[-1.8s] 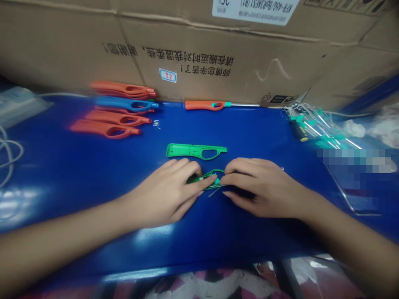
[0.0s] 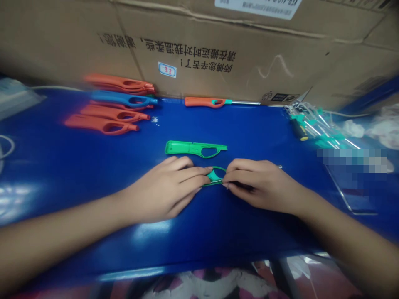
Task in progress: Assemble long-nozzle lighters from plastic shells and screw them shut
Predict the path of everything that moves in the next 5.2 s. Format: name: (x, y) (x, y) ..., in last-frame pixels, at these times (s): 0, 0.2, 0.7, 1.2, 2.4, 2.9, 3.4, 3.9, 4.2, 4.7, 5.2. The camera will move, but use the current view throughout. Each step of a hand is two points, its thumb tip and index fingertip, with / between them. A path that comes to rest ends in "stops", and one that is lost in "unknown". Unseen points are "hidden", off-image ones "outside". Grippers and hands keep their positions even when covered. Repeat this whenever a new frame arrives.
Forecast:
right hand: (230, 183)/(224, 186) (230, 182)/(224, 185) (230, 183)/(224, 185) (229, 184)/(223, 185) (232, 185)/(226, 183) (231, 188)/(225, 183) (232, 189)/(225, 184) (283, 127)/(289, 109) (300, 127)/(305, 119) (298, 133)/(308, 130) (308, 129)/(325, 127)

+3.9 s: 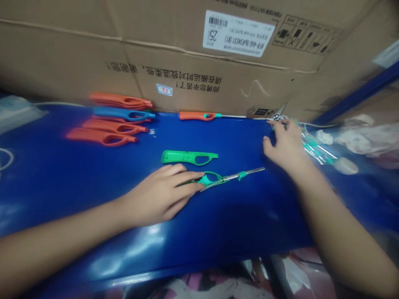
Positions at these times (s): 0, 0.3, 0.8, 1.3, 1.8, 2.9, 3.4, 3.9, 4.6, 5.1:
small clear lighter gas tank: hidden hidden hidden hidden (198, 174) (184, 186) stops
left hand: (190, 193)/(205, 189) (191, 193)/(204, 187) (187, 190)/(200, 183) (186, 189)/(198, 182) (204, 186)/(208, 178) (196, 189)/(201, 181) (197, 192)/(205, 182) (197, 191)/(207, 181) (197, 193)/(205, 183) (198, 194)/(204, 179)
right hand: (264, 137)/(268, 122) (280, 137)/(284, 130) (279, 142)/(288, 139) (286, 138)/(300, 136) (204, 186)/(208, 185) (209, 186)/(208, 189) (210, 186)/(207, 190) (209, 186)/(206, 190) (208, 187)/(205, 192) (209, 183)/(207, 188)

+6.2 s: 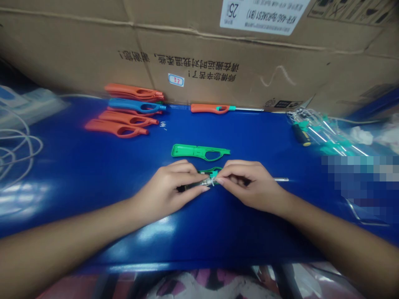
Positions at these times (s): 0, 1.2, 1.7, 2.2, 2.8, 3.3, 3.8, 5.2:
small clear lighter gas tank: (196, 184) (195, 184) (196, 183) (190, 179) (188, 177) (187, 175) (188, 175) (189, 177)
left hand: (208, 189)/(214, 179) (208, 188)/(214, 180) (206, 188)/(214, 177) (198, 183)/(202, 180) (194, 181)/(197, 181) (193, 178)/(197, 177) (193, 180)/(197, 178) (194, 181)/(199, 181)
right hand: (218, 179)/(217, 183) (217, 179)/(217, 184) (219, 180)/(215, 184) (223, 185)/(213, 176) (221, 196)/(203, 180) (219, 193)/(202, 175) (222, 184)/(204, 176) (223, 184)/(204, 178)

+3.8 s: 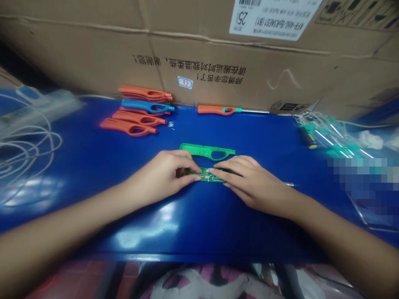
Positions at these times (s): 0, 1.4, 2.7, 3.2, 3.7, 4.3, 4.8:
right hand: (228, 183)/(210, 174) (228, 183)/(210, 176) (226, 185)/(209, 177) (227, 187)/(209, 179) (226, 183)/(214, 179) (225, 190)/(209, 182) (224, 190)/(207, 179)

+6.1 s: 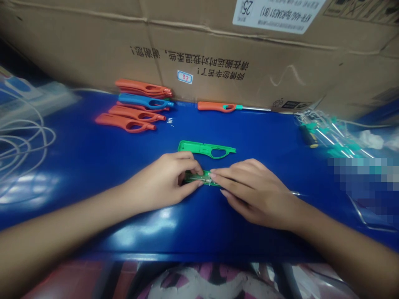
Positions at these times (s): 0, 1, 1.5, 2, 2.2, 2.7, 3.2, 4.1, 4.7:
green lighter shell with trigger and metal nozzle: (212, 179) (220, 172) (220, 173) (220, 172) (220, 172) (220, 171) (219, 170) (220, 172) (221, 174)
green plastic cover half-shell: (206, 149) (206, 149) (206, 149) (206, 149) (206, 149) (206, 149) (206, 149) (228, 147) (217, 163)
small clear lighter gas tank: (196, 177) (202, 171) (202, 171) (202, 172) (202, 171) (203, 172) (202, 170) (200, 173) hidden
left hand: (201, 181)/(203, 179) (202, 183)/(220, 178) (201, 182)/(218, 177) (199, 183)/(219, 178) (200, 183)/(219, 178) (198, 183)/(220, 178) (200, 182)/(220, 176) (201, 178)/(210, 168) (201, 173)/(213, 159)
right hand: (226, 193)/(211, 181) (229, 178)/(228, 179) (241, 180)/(238, 178) (240, 179)/(237, 175) (235, 183)/(230, 181) (235, 188)/(230, 184) (235, 181)/(223, 171) (247, 155)/(248, 155) (243, 157)/(231, 152)

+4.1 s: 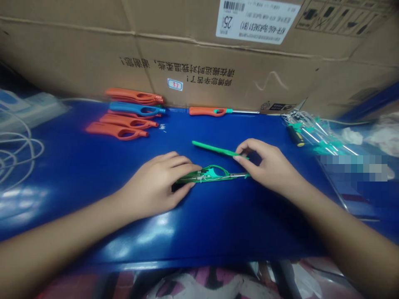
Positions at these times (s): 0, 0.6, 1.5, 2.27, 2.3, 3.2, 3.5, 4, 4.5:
green plastic cover half-shell: (219, 150) (209, 166) (206, 172) (201, 174) (201, 173) (205, 171) (206, 168) (207, 177) (209, 167)
left hand: (194, 181)/(203, 172) (193, 177)/(204, 162) (194, 181)/(200, 171) (191, 183)/(196, 170) (191, 184)/(196, 170) (195, 179)/(197, 172) (195, 176)/(195, 170) (197, 186)/(203, 177) (195, 177)/(201, 167)
right hand: (237, 157)/(238, 157) (233, 159)/(221, 155) (217, 180)/(215, 166) (217, 181)/(213, 164) (218, 181)/(213, 164) (221, 175)/(222, 166) (225, 173)/(231, 170) (218, 184)/(221, 177) (226, 170)/(231, 169)

